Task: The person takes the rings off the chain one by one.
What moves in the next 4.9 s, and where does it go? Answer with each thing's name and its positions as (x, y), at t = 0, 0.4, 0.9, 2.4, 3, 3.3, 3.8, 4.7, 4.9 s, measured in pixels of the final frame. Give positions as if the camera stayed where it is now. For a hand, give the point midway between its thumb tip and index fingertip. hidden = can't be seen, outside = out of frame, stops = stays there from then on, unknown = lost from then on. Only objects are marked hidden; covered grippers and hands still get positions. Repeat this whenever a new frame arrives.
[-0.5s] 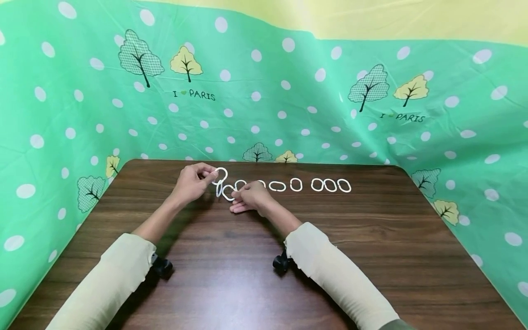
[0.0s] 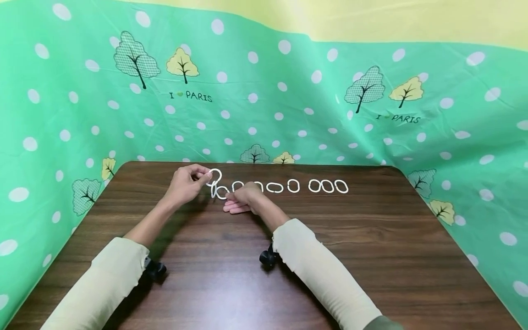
white oval plastic ring: (214, 177) (220, 178) (222, 179) (230, 180) (233, 183) (235, 184) (230, 182) (225, 180) (224, 178)
white oval plastic ring: (214, 190) (220, 191) (222, 192) (228, 189) (223, 194) stops
left hand: (218, 175) (223, 176) (226, 177) (230, 197) (227, 185) (226, 183) (229, 185) stops
right hand: (232, 200) (234, 200) (234, 193) (241, 176) (245, 181) (245, 184) (240, 179) (235, 178) (235, 178)

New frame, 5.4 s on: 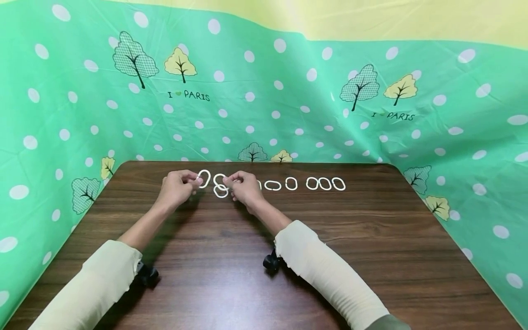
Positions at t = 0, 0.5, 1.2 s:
white oval plastic ring: (203, 179) (183, 193) (182, 195)
white oval plastic ring: (220, 181) (209, 194) (204, 197)
left hand: (208, 181) (186, 197) (183, 199)
right hand: (231, 182) (217, 196) (214, 200)

